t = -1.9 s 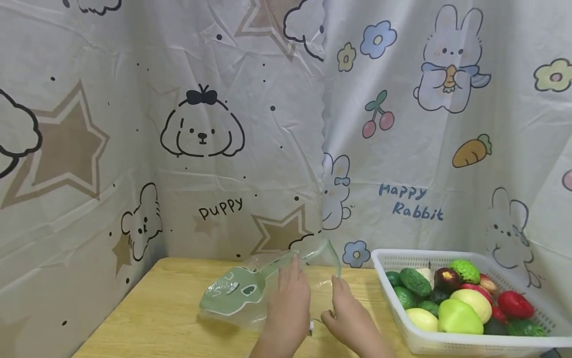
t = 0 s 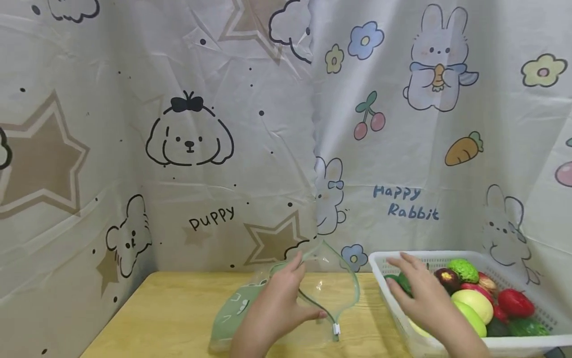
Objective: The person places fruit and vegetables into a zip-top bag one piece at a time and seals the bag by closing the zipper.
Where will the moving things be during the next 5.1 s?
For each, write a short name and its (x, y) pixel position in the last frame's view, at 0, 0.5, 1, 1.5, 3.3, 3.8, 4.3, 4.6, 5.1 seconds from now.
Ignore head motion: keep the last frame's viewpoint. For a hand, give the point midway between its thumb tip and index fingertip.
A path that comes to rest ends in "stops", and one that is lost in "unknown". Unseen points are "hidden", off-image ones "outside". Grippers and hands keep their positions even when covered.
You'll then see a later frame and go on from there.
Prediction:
light green pear: (471, 318) (453, 301) (438, 287) (369, 268) hidden hidden hidden hidden hidden
round yellow pear: (420, 326) (420, 326) (420, 326) hidden hidden hidden (420, 306) (390, 270) (342, 285)
left hand: (310, 285) (304, 272) (310, 271) (314, 271) (303, 272) (292, 275) (293, 263) (297, 263) (304, 265)

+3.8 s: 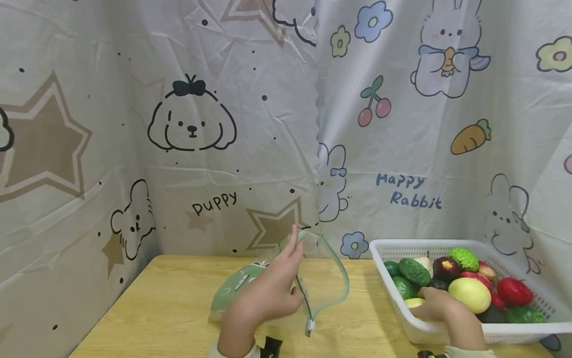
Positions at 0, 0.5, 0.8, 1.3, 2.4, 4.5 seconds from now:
clear zip-top bag with green cartoon print: (286, 283) (287, 279) (288, 281) (293, 283) (304, 276) (308, 269)
round yellow pear: hidden (419, 292) (390, 256) (342, 269) (296, 307) (296, 307)
left hand: (293, 259) (294, 248) (298, 248) (305, 250) (296, 233) (290, 234)

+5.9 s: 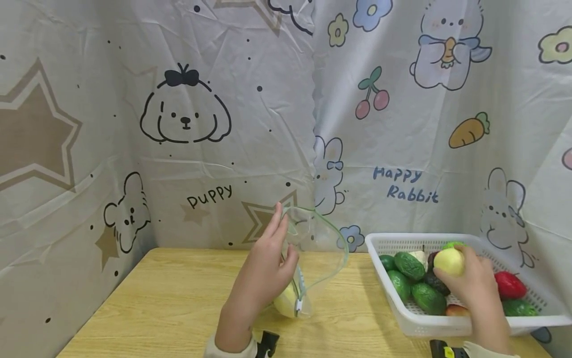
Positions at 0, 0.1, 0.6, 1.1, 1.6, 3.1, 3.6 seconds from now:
clear zip-top bag with green cartoon print: (302, 263) (304, 263) (307, 266) (296, 277) (296, 280) (282, 271) (279, 262)
round yellow pear: (450, 263) (443, 252) (366, 240) (335, 261) hidden (290, 317) (290, 317)
left hand: (284, 227) (286, 228) (293, 230) (303, 241) (306, 244) (263, 228) (253, 216)
right hand: (434, 255) (427, 244) (353, 238) (319, 259) (326, 262) (297, 234) (295, 215)

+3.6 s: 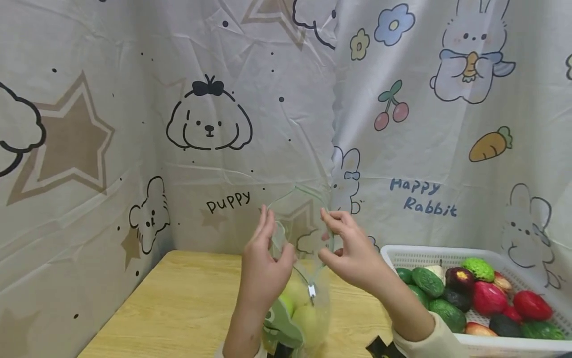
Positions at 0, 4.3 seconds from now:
wrinkled green avocado: (428, 281) (438, 252)
left hand: (275, 224) (313, 258)
right hand: (316, 224) (433, 245)

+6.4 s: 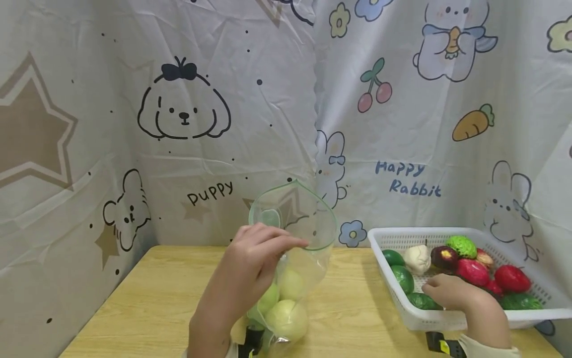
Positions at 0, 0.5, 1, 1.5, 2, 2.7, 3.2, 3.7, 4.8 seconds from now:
clear zip-top bag with green cartoon print: (288, 265) (285, 266) (287, 266) (318, 267) (318, 268) (317, 269) (313, 268) (307, 270) (306, 264)
wrinkled green avocado: (424, 301) (421, 289) (419, 277) (438, 213) (400, 221) hidden hidden hidden hidden
left hand: (290, 244) (288, 242) (293, 242) (334, 262) (343, 267) (337, 261) (317, 253) (297, 231) (290, 225)

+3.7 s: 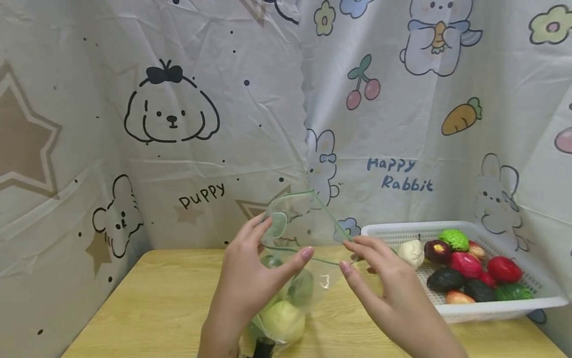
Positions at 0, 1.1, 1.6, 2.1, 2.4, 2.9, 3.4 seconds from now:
glossy round green fruit: hidden hidden hidden (412, 225) (386, 216) (362, 225) hidden
left hand: (286, 232) (279, 226) (279, 226) (299, 235) (301, 235) (299, 234) (295, 232)

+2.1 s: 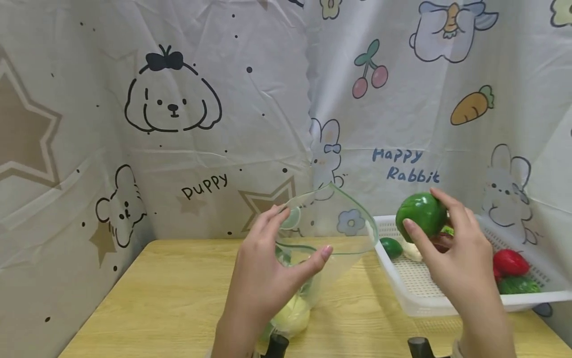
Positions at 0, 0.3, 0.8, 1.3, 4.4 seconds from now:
glossy round green fruit: (421, 217) (394, 208) (369, 217) hidden hidden
red and yellow fruit: (469, 291) (469, 291) (469, 291) (469, 291) (407, 269)
right hand: (406, 207) (387, 210) (361, 218) (348, 224) (399, 266)

